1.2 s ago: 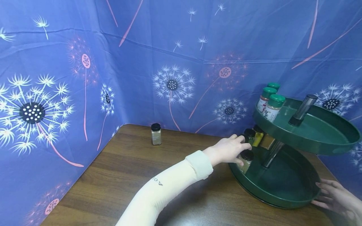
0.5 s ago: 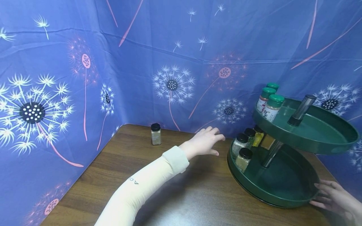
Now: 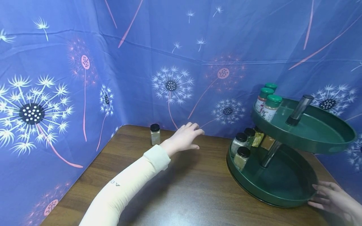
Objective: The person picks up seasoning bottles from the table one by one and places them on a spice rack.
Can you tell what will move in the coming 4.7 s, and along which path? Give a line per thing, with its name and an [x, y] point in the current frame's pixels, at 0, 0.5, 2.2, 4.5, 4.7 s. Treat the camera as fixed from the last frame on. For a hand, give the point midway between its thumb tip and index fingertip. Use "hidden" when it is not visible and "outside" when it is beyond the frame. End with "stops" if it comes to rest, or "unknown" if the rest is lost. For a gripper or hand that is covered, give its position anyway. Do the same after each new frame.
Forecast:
black-capped glass seasoning jar: [155, 134] [155, 134] [157, 137] [167, 134] [171, 135]
left hand: [206, 142] [187, 135] [166, 136] [172, 133] [176, 134]

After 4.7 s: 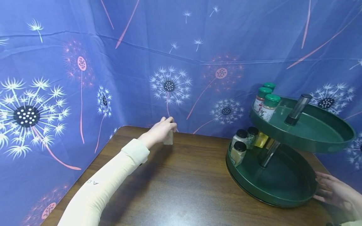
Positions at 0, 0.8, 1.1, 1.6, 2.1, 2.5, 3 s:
black-capped glass seasoning jar: [169, 136] [189, 135] [199, 136] [216, 138] [230, 143] [239, 148] [243, 158]
left hand: [174, 135] [196, 135] [206, 136] [225, 138] [239, 143] [248, 149] [254, 159]
right hand: [323, 173] [326, 181] [325, 181] [325, 178] [323, 180] [324, 181] [325, 182]

